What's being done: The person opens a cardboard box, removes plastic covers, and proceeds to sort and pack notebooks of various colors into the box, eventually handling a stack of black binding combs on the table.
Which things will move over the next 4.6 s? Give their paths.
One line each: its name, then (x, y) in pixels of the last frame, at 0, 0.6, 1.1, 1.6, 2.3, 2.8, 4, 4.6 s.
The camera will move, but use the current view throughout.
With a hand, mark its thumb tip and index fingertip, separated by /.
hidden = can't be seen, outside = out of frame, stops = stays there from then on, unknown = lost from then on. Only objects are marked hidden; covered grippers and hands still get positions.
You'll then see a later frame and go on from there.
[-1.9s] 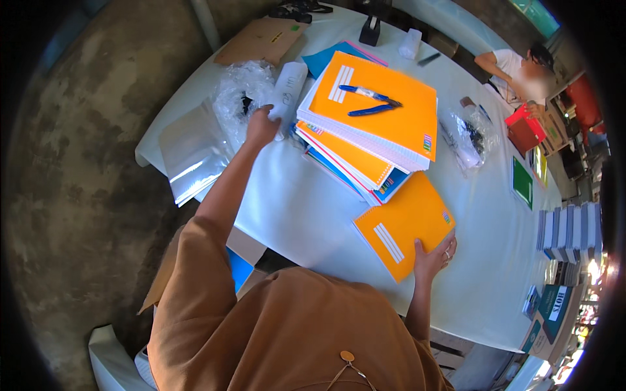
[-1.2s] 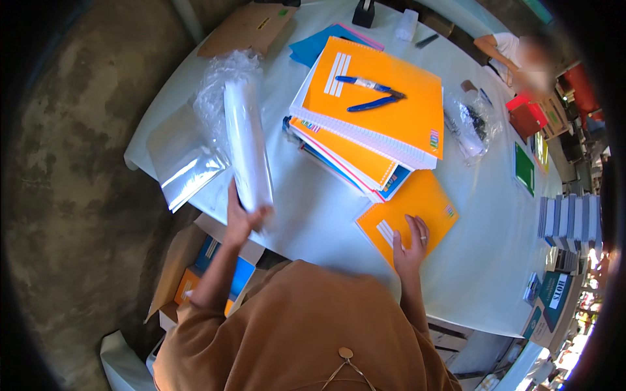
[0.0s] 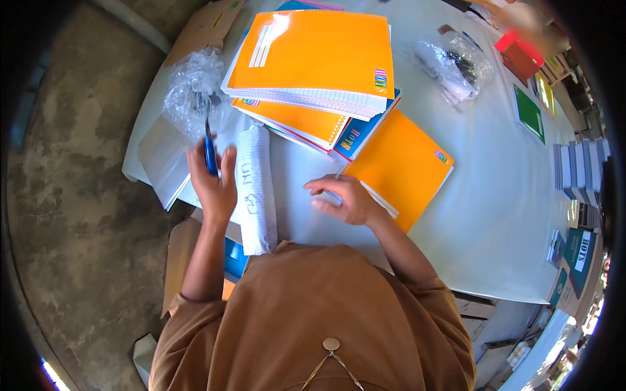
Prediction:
white paper wrapper: (255, 190) (255, 192) (255, 200) (256, 199) (258, 199) (259, 199) stops
blue-handled cutting pliers: (210, 152) (226, 208) (241, 155) (241, 255) hidden hidden (297, 55) (297, 55)
left hand: (230, 146)/(212, 137) (234, 207)/(222, 197) (241, 160)/(241, 154) (242, 256)/(241, 245) (242, 214)/(242, 202) (242, 222)/(243, 207) (242, 184)/(245, 197) (231, 183)/(236, 190)
right hand: (318, 198)/(313, 184) (254, 212)/(241, 199) (255, 180)/(254, 150) (262, 180)/(258, 149) (260, 185)/(257, 149) (260, 188)/(260, 149) (264, 184)/(280, 148) (262, 177)/(272, 147)

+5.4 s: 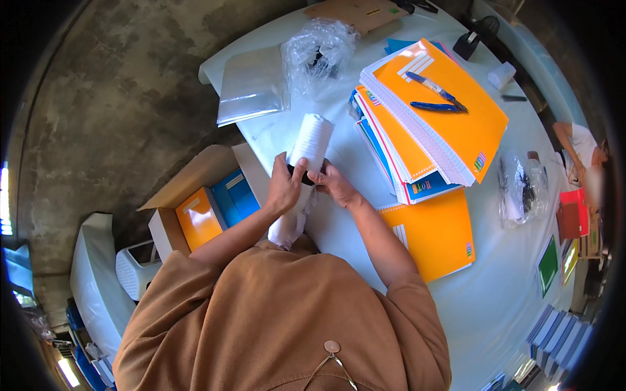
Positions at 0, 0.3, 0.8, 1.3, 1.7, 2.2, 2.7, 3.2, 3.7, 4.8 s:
bundle of black binding coils: (302, 178) (317, 184) (315, 182) (318, 168) (319, 165) (312, 180) (321, 178) (320, 193) (321, 181) (329, 176)
white paper wrapper: (299, 195) (310, 201) (310, 201) (292, 193) (275, 186) (291, 214) (214, 187) (323, 108) (293, 83) (292, 68)
left hand: (304, 159)/(289, 154) (309, 168)/(302, 158) (305, 159)/(299, 155) (281, 151)/(290, 152) (266, 156)/(270, 160) (290, 250)/(275, 208) (196, 220)/(204, 204) (319, 124)/(317, 117) (290, 98)/(294, 83) (273, 57)/(273, 57)
right hand: (312, 172)/(308, 160) (316, 170)/(311, 161) (335, 165)/(322, 154) (333, 159)/(313, 155) (332, 158)/(321, 151) (321, 162)/(314, 159) (326, 162)/(316, 161) (319, 172)/(311, 173) (323, 174)/(312, 171) (327, 170)/(317, 161)

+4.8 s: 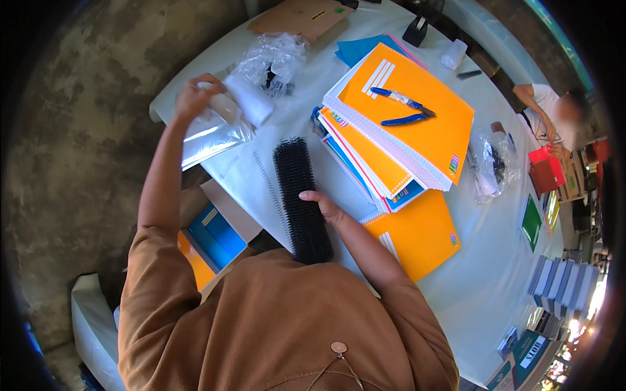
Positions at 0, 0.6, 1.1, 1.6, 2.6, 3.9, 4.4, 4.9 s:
bundle of black binding coils: (301, 200) (284, 197) (284, 183) (283, 181) (280, 183) (289, 191) (288, 179) (288, 179)
white paper wrapper: (243, 101) (293, 157) (240, 126) (222, 73) (224, 56) stops
left hand: (218, 90)/(218, 88) (260, 151)/(265, 154) (225, 132)/(245, 124) (227, 80)/(227, 75) (257, 99)/(253, 93) (307, 128)/(308, 110) (346, 254)/(356, 232) (378, 285)/(409, 267)
right hand: (299, 196)/(286, 187) (302, 178)/(296, 160) (307, 179)/(318, 154) (299, 196)/(308, 153) (296, 197)/(301, 156) (299, 186)/(306, 152) (323, 224)/(323, 233) (458, 333)/(462, 329)

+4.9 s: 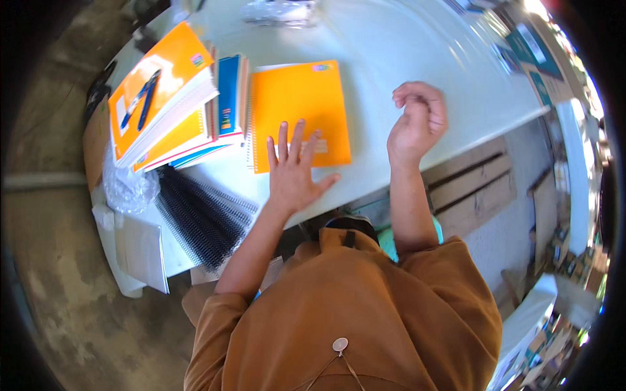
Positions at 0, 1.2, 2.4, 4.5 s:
orange notebook: (298, 115) (268, 132) (290, 116) (289, 107)
left hand: (324, 173)/(311, 132) (300, 186)/(274, 173) (317, 156)/(297, 141) (266, 153)/(245, 151)
right hand: (413, 102)/(406, 94) (391, 216)/(395, 217) (408, 178)/(412, 177) (332, 139)/(330, 105)

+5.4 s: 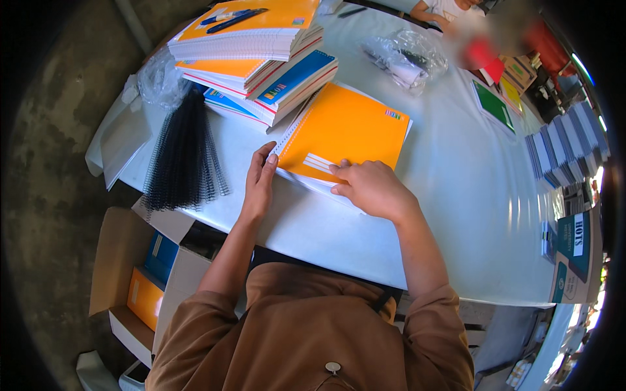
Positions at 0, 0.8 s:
right hand: (337, 190)/(337, 173) (349, 196)/(346, 164)

